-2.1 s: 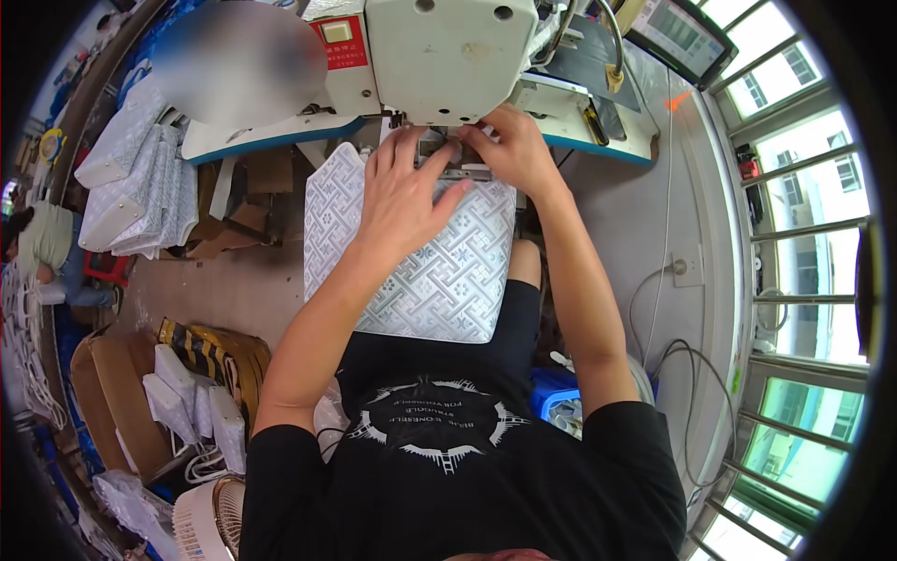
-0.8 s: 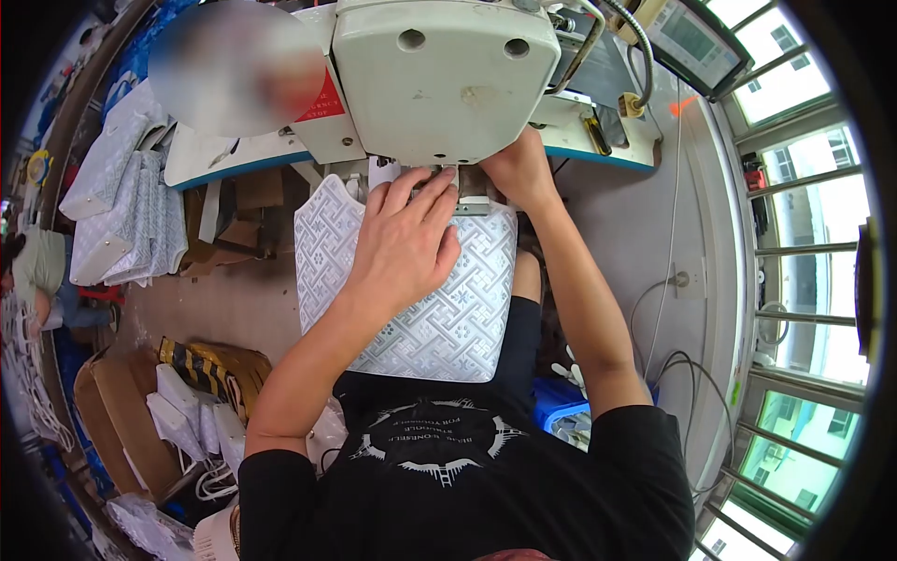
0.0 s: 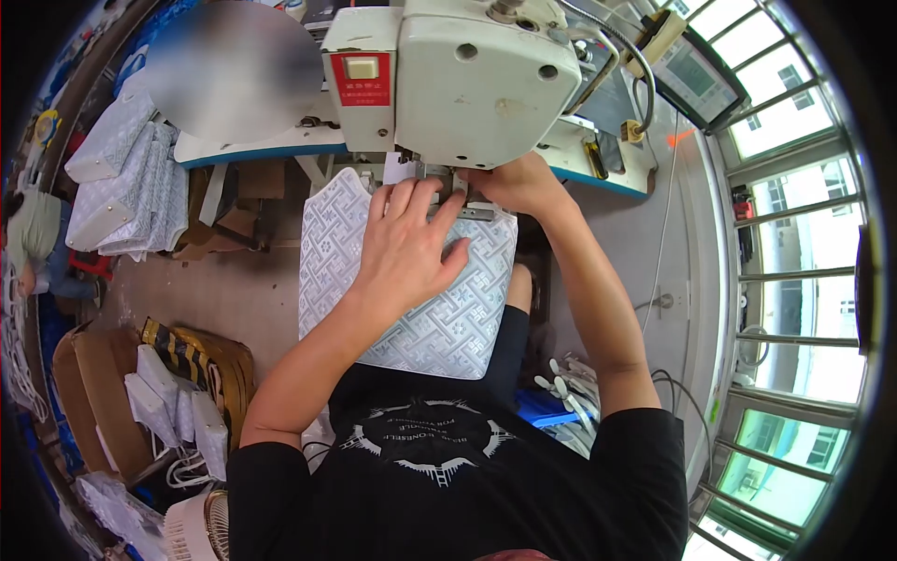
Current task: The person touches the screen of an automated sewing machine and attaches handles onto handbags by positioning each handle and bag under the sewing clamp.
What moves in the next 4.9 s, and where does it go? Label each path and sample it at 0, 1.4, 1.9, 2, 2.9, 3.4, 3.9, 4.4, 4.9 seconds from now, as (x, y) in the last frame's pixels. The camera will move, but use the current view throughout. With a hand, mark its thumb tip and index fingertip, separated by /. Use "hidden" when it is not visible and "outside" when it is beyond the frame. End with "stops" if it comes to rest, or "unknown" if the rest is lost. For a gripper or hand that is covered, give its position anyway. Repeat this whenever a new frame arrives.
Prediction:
white and silver patterned handbag: (406, 283) (426, 269) (414, 278) (416, 276) (397, 272) (402, 279) (441, 338) (445, 331) (436, 333)
white bag handle strap: hidden hidden hidden hidden hidden (577, 186) (501, 144) (548, 144) (560, 158)
small black thread snips: (589, 160) (589, 160) (589, 160) (589, 160) (589, 160) (589, 160) (589, 160) (571, 143) (575, 150)
left hand: (460, 238)/(460, 196) (435, 225)/(437, 175) (431, 250)/(436, 193) (423, 248)/(430, 190) (309, 328)/(309, 299) (320, 339)/(321, 311) (372, 393)/(367, 348) (395, 390)/(370, 343) (400, 399)/(360, 348)
right hand: (465, 174)/(463, 154) (475, 172)/(480, 171) (469, 187)/(467, 181) (469, 191)/(468, 180) (616, 132)/(581, 96) (576, 258)/(561, 213) (549, 269)/(536, 271) (573, 148)/(567, 135) (573, 156)/(584, 149)

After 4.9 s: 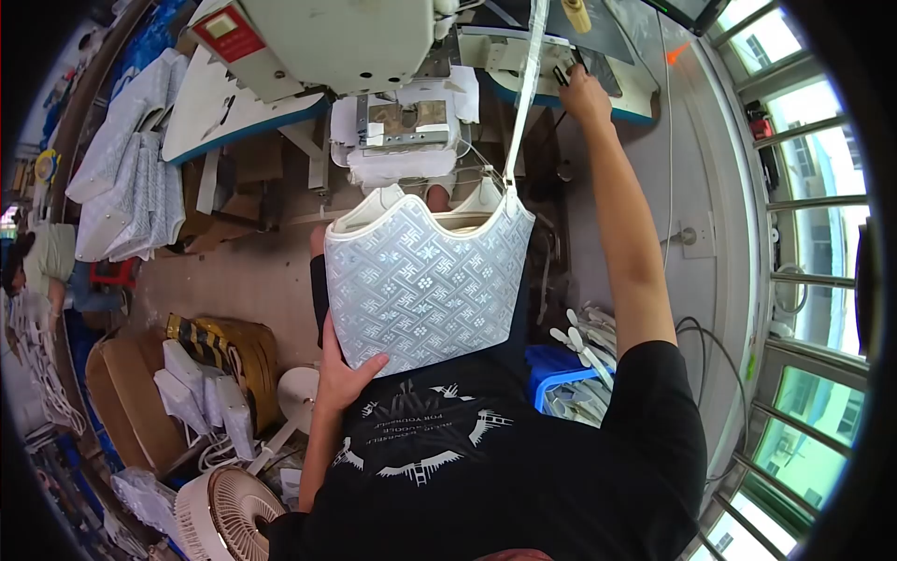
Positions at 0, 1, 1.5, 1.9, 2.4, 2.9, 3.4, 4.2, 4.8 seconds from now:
white and silver patterned handbag: (425, 285) (434, 288) (426, 280) (427, 285) (445, 288) (434, 288) stops
white bag handle strap: (530, 77) (534, 83) (531, 63) (523, 59) (615, 109) (511, 274) (480, 141) (510, 29) (491, 56)
small black thread snips: (561, 77) (529, 161) (560, 150) (559, 78) (556, 88) stops
left hand: (383, 357)/(342, 307) (385, 363)/(354, 308) (377, 350)/(339, 299) (368, 344)/(344, 295) (381, 330)/(370, 291) (424, 299)/(439, 243) (417, 262)/(427, 259) (415, 190)/(397, 155) (425, 169)/(404, 151)
right hand: (559, 82)/(571, 75) (518, 159)/(525, 152) (540, 160)/(542, 152) (557, 79)/(559, 67) (665, 74)/(624, 60) (473, 282)/(479, 271) (488, 231)/(479, 193) (462, 52)/(460, 45) (432, 89)/(424, 76)

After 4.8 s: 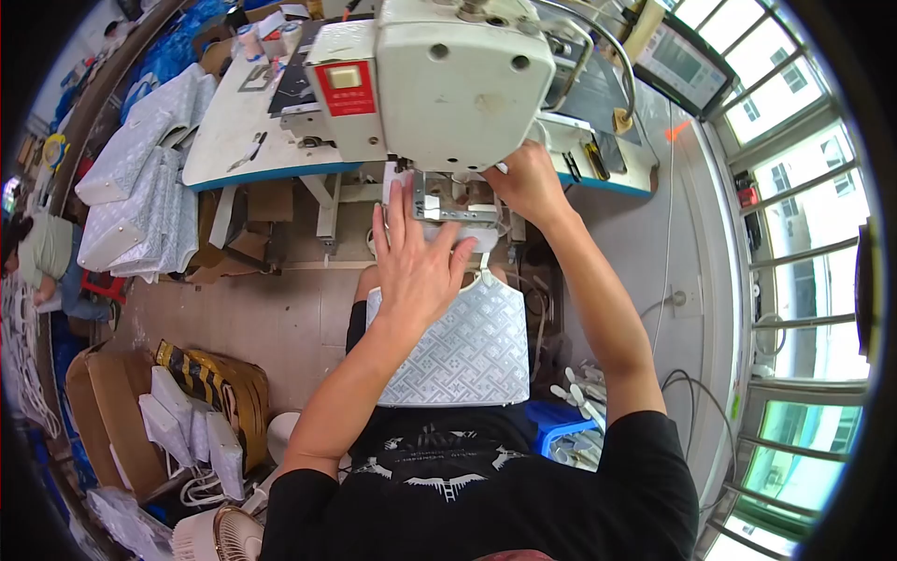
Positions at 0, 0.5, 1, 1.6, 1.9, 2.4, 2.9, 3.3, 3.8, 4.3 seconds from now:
white and silver patterned handbag: (451, 344) (451, 344) (451, 344) (453, 357) (462, 360) (459, 320) (454, 304) stops
white bag handle strap: (530, 140) (538, 127) (534, 135) (545, 126) (545, 126) (545, 126) (545, 126) (545, 126) (545, 126) hidden
left hand: (473, 245)/(452, 224) (473, 236)/(450, 219) (473, 249)/(454, 222) (475, 256)/(446, 220) (395, 289)/(385, 257) (381, 228)/(378, 244) (391, 212)/(367, 224) (396, 215)/(373, 228) (399, 214)/(385, 228) (404, 215)/(403, 215)
right hand: (483, 169)/(477, 156) (489, 180)/(475, 167) (487, 203)/(474, 199) (439, 306)/(434, 292) (473, 317)/(463, 304) (490, 242)/(512, 228) (502, 224)/(520, 211) (506, 227)/(521, 211) (499, 229)/(515, 225) (505, 210)/(512, 214)

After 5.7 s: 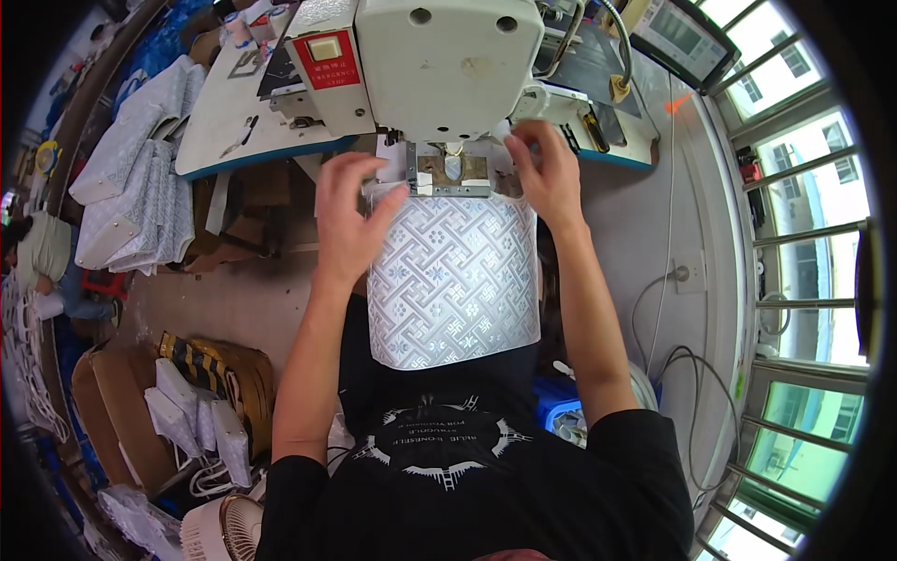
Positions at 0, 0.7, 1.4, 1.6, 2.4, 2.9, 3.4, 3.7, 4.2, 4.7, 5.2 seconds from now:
left hand: (393, 178)/(375, 170) (456, 200)/(449, 165) (445, 197)/(436, 162) (448, 201)/(442, 167) (453, 201)/(452, 160) (456, 191)/(456, 158) (449, 180)/(454, 166) (440, 195)/(453, 172) (436, 206)/(451, 176) (446, 209)/(454, 174) (449, 216)/(446, 178)
right hand: (512, 139)/(519, 132) (476, 133)/(474, 123) (469, 156)/(463, 141) (472, 164)/(460, 149) (481, 147)/(464, 139) (476, 149)/(463, 147) (473, 148)/(460, 144) (471, 152)/(460, 148) (456, 153)/(456, 144) (477, 165)/(459, 150) (480, 172)/(452, 152)

